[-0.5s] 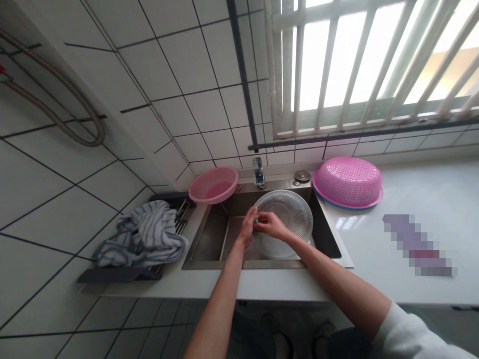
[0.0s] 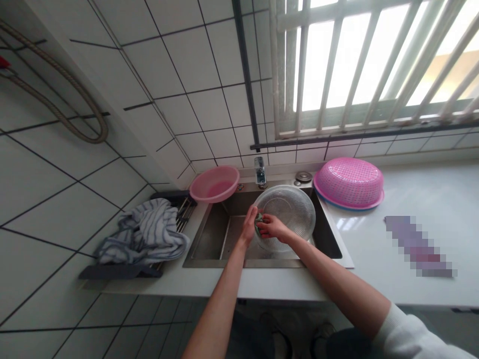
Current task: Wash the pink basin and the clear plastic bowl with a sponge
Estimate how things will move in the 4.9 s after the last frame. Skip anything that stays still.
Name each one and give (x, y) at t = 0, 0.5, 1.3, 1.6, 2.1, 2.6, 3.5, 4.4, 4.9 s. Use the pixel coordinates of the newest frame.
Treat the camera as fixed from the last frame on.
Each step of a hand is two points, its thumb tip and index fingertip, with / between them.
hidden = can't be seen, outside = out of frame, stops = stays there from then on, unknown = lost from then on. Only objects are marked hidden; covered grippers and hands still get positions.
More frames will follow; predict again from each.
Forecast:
green sponge cloth: (259, 221) (263, 210) (263, 211) (260, 214) (260, 215) (259, 214) (256, 223) (258, 222) (261, 214)
right hand: (254, 227)/(258, 223) (262, 213)/(263, 210) (259, 213)/(261, 211) (259, 220)/(262, 215) (260, 223)/(262, 222) (258, 221)/(262, 222) (255, 227)/(260, 226) (256, 226)/(260, 226) (261, 220)/(262, 221)

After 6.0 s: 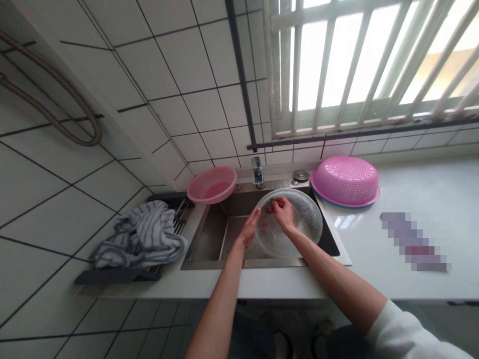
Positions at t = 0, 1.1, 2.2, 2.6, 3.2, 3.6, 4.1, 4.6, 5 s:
green sponge cloth: (272, 206) (261, 219) (255, 226) (256, 226) (259, 218) (260, 224) (261, 231) stops
right hand: (270, 203)/(269, 204) (259, 216)/(262, 218) (255, 224)/(258, 225) (255, 222)/(259, 224) (256, 220)/(259, 221) (258, 221)/(261, 222) (263, 229)/(262, 230) (261, 227)/(260, 228) (261, 224)/(261, 225)

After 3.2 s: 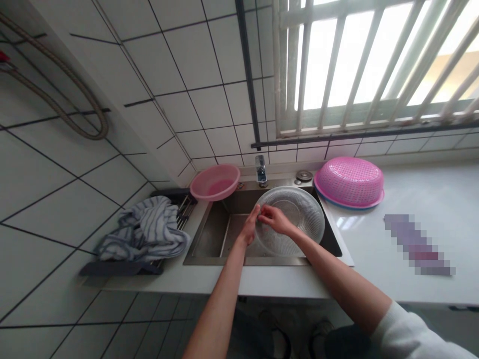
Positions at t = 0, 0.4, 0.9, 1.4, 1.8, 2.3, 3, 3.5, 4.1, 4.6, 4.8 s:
green sponge cloth: (261, 215) (262, 221) (263, 229) (263, 230) (263, 227) (259, 223) (262, 216) (257, 226) (266, 213) (259, 222) (263, 210)
right hand: (259, 218)/(262, 219) (261, 219)/(263, 220) (265, 227)/(264, 228) (263, 225)/(263, 226) (263, 222)/(263, 223) (260, 217)/(263, 219) (261, 216)/(263, 217) (258, 224)/(260, 224) (264, 212)/(265, 213) (260, 221)/(262, 221) (264, 210)/(265, 212)

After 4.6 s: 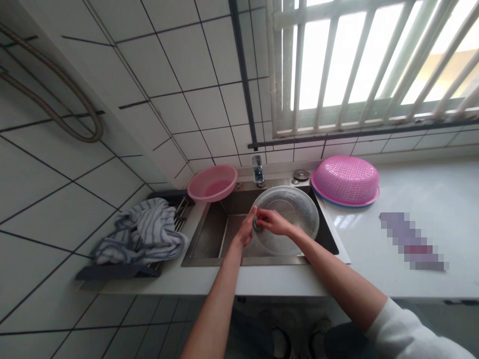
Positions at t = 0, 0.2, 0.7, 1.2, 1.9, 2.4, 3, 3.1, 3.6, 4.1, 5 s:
green sponge cloth: (257, 222) (260, 211) (257, 222) (256, 225) (268, 214) (262, 224) (264, 213) (271, 206) (263, 209) stops
right hand: (258, 221)/(260, 222) (261, 211)/(263, 213) (257, 221)/(260, 222) (257, 222)/(258, 222) (267, 211)/(266, 212) (265, 220)/(264, 220) (267, 209)/(268, 210) (273, 199)/(273, 201) (261, 209)/(262, 211) stops

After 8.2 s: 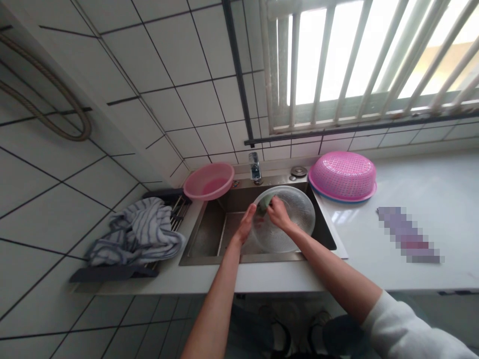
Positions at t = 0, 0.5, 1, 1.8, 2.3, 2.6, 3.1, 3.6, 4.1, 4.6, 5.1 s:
green sponge cloth: (264, 204) (263, 205) (260, 211) (265, 203) (256, 217) (266, 201) (258, 213) (262, 207) (259, 213) (256, 227) (257, 219)
right hand: (264, 207)/(262, 208) (261, 212)/(259, 213) (260, 216)/(256, 215) (264, 207)/(263, 207) (257, 219)/(256, 219) (264, 204)/(262, 205) (258, 214)/(257, 214) (258, 215)/(257, 216) (258, 219)/(257, 220) (257, 227)/(256, 228) (258, 221)/(255, 222)

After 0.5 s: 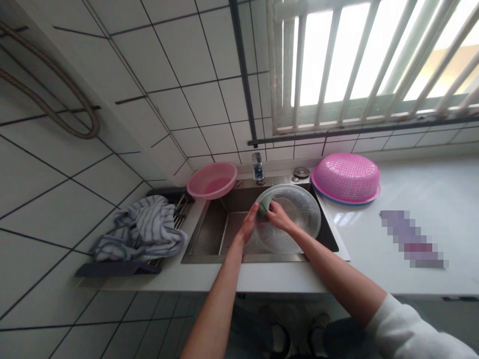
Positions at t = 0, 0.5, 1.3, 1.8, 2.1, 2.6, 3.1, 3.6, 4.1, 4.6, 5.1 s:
green sponge cloth: (265, 204) (261, 211) (267, 203) (258, 217) (267, 201) (259, 212) (264, 207) (261, 212) (257, 226) (259, 219) (263, 210)
right hand: (263, 212)/(261, 213) (262, 216)/(258, 215) (266, 207)/(264, 206) (259, 219)/(257, 219) (265, 204)/(264, 205) (260, 213)/(258, 214) (260, 215)/(259, 216) (259, 219)/(258, 220) (259, 227)/(257, 227) (259, 221)/(257, 222) (262, 214)/(261, 215)

